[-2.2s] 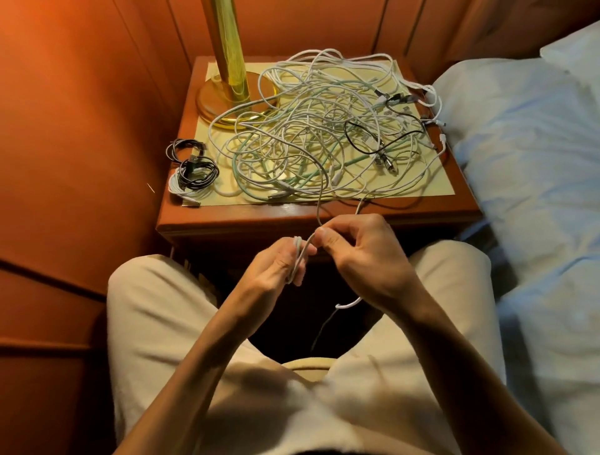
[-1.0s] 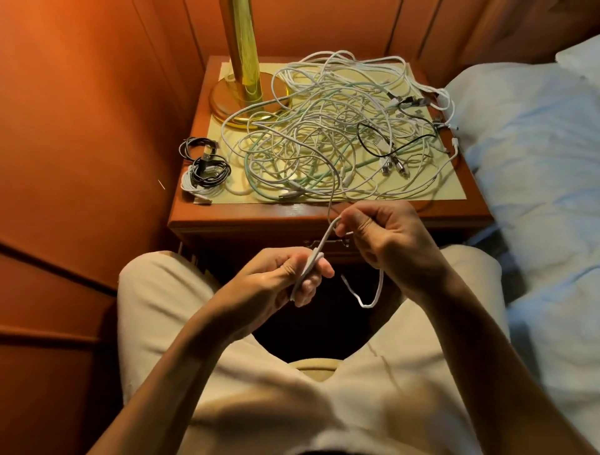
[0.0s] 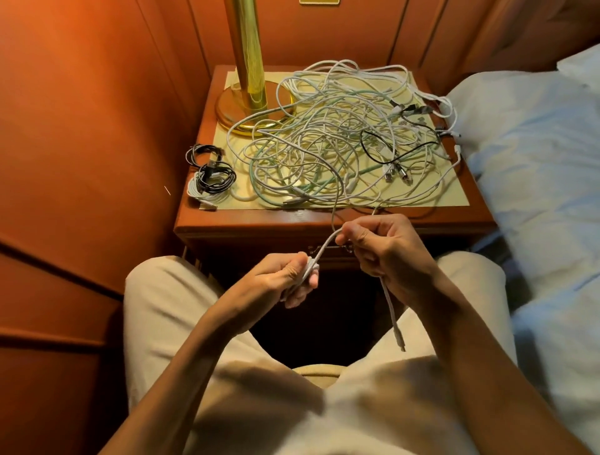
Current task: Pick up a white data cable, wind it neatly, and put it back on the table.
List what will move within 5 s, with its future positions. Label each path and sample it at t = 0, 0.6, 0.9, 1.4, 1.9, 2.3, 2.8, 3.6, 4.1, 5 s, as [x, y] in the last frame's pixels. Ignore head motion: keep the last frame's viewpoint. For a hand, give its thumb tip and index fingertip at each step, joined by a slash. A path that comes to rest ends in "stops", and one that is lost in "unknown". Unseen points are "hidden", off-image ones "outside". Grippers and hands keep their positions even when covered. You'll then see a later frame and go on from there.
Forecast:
white data cable: [310, 267] [295, 277] [297, 277] [307, 279] [316, 276] [322, 280] [312, 277] [310, 268] [324, 279] [321, 276]
left hand: [308, 255]/[314, 288] [287, 257]/[274, 281] [282, 247]/[278, 269] [296, 250]/[294, 282] [302, 251]/[312, 278] [311, 260]/[318, 283] [300, 259]/[306, 282] [293, 250]/[302, 273] [307, 261]/[309, 279] [306, 261]/[304, 277]
right hand: [346, 226]/[338, 245] [318, 266]/[300, 252] [299, 273]/[291, 272] [316, 257]/[309, 265] [319, 259]/[311, 258] [317, 274]/[330, 242] [324, 272]/[335, 258] [340, 270]/[337, 274] [350, 268]/[330, 271] [332, 281]/[331, 293]

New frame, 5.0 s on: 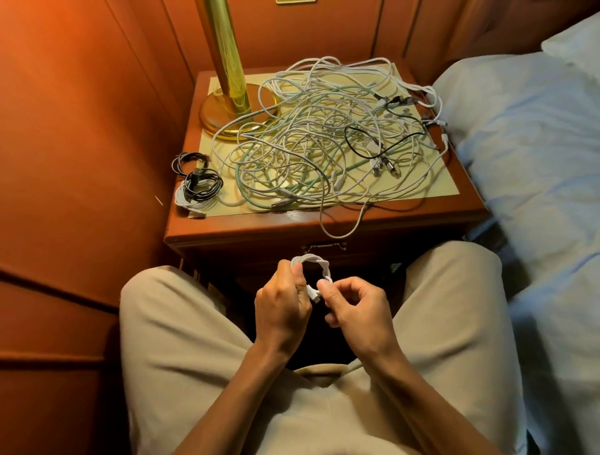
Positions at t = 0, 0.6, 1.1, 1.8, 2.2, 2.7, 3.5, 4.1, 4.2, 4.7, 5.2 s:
white data cable: [312, 276] [319, 277] [331, 280] [325, 278] [309, 303] [309, 308] [311, 311] [300, 307] [297, 296] [240, 241] [183, 152]
left hand: [296, 263]/[296, 278] [303, 259]/[307, 273] [317, 265]/[332, 278] [309, 288]/[312, 286] [293, 270]/[319, 295] [311, 295]/[311, 304] [316, 301]/[315, 308] [293, 292]/[311, 286] [289, 281]/[307, 269] [231, 213]/[242, 234] [142, 154]/[149, 146]
right hand: [323, 280]/[323, 292] [337, 270]/[358, 306] [338, 264]/[335, 282] [341, 262]/[329, 278] [320, 284]/[310, 297] [310, 299]/[307, 294] [303, 304]/[307, 305] [304, 297]/[300, 280] [306, 284]/[300, 269] [241, 218]/[237, 209] [186, 131]/[190, 130]

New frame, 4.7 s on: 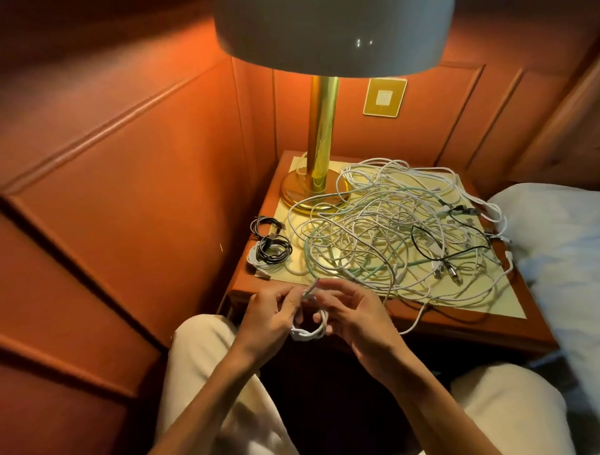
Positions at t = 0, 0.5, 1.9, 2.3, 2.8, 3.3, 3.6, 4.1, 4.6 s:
white data cable: [308, 317] [273, 222] stops
tangled pile of cables: [390, 232] [390, 232] [392, 224] [404, 230] [408, 229] [415, 237] [427, 239] [427, 235] [418, 239]
left hand: [303, 286]/[311, 310] [236, 215]/[242, 209] [265, 221]/[268, 229] [262, 208]/[256, 209] [353, 239]/[336, 225] [392, 215]/[347, 213] [439, 236]/[429, 241] [413, 235]/[402, 242] [369, 229]/[351, 214]
right hand: [314, 295]/[310, 285] [281, 207]/[283, 206] [293, 226]/[289, 218] [334, 232]/[323, 229] [349, 215]/[332, 199] [493, 248]/[497, 264] [457, 223]/[468, 224] [463, 228]/[461, 214] [452, 266]/[454, 254]

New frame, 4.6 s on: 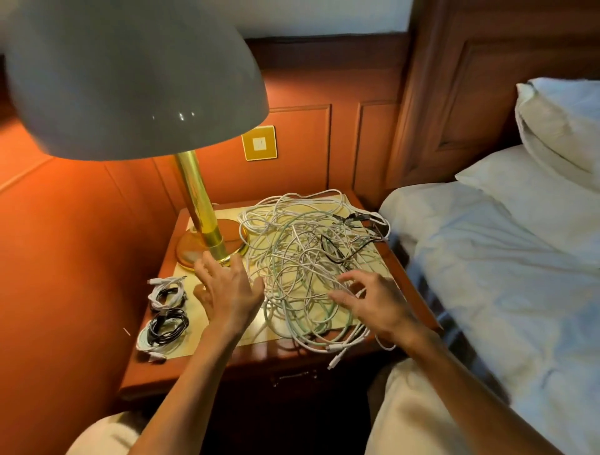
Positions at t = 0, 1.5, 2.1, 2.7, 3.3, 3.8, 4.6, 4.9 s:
thin off-white data cable: hidden [362, 204] [332, 429] outside [301, 438] [272, 441] [279, 454] [258, 417]
left hand: [258, 275]/[239, 265] [225, 324]/[245, 304] [294, 411]/[303, 445] [218, 421]/[224, 418] outside [260, 441]/[258, 438] [280, 449]/outside [241, 432]/[233, 427]
right hand: [330, 292]/[333, 278] [356, 187]/[333, 206] [302, 365]/[294, 356] outside [302, 429]/[304, 432] [282, 450]/[273, 436] [281, 431]/[284, 430] [289, 416]/[287, 418]

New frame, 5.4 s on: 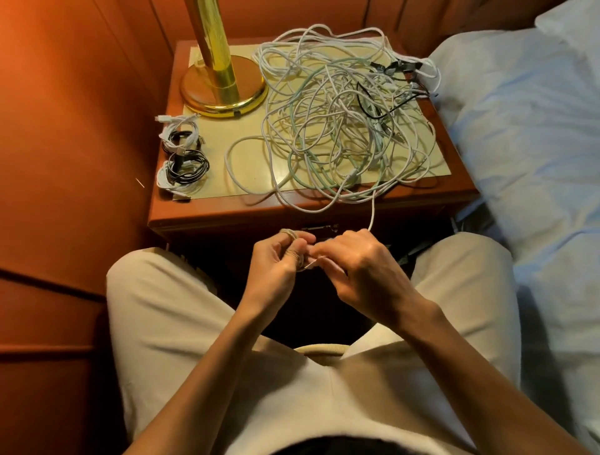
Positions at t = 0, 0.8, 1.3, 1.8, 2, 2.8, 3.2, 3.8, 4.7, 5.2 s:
thin off-white data cable: [300, 251] [374, 121] [432, 77] [488, 94] [485, 143] [290, 239] [313, 268] [312, 267] [330, 262] [315, 254]
left hand: [299, 239]/[314, 242] [337, 146]/[337, 145] [364, 107]/[375, 123] [400, 145]/[399, 142] [379, 173]/[375, 167] [281, 260]/[271, 253] [310, 252]/[308, 253] [301, 231]/[297, 223] [324, 265]/[317, 267] [305, 227]/[320, 244]
right hand: [321, 259]/[312, 250] [445, 104]/[437, 134] [504, 36]/[472, 84] [487, 183]/[492, 170] [514, 198]/[497, 211] [287, 229]/[273, 225] [308, 240]/[283, 226] [305, 294]/[301, 312] [332, 238]/[323, 250] [320, 226]/[330, 255]

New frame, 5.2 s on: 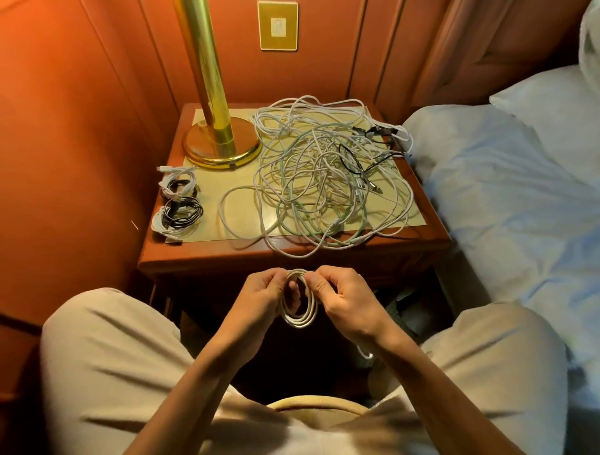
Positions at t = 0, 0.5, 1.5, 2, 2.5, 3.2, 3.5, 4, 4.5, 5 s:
thin off-white data cable: [298, 298] [304, 303] [308, 303] [298, 296] [303, 294] [295, 296] [296, 294] [312, 298] [315, 298] [311, 302]
left hand: [289, 272]/[303, 289] [293, 280]/[290, 311] [297, 289]/[294, 309] [283, 284]/[276, 300] [289, 287]/[298, 309] [281, 285]/[286, 304] [279, 288]/[289, 303] [298, 292]/[303, 289] [292, 307]/[291, 308] [290, 307]/[305, 319]
right hand: [304, 271]/[312, 299] [309, 286]/[301, 282] [320, 305]/[324, 283] [331, 288]/[331, 305] [314, 298]/[303, 296] [308, 298]/[304, 318] [319, 299]/[337, 317] [319, 296]/[314, 304] [322, 299]/[314, 304] [317, 303]/[307, 311]

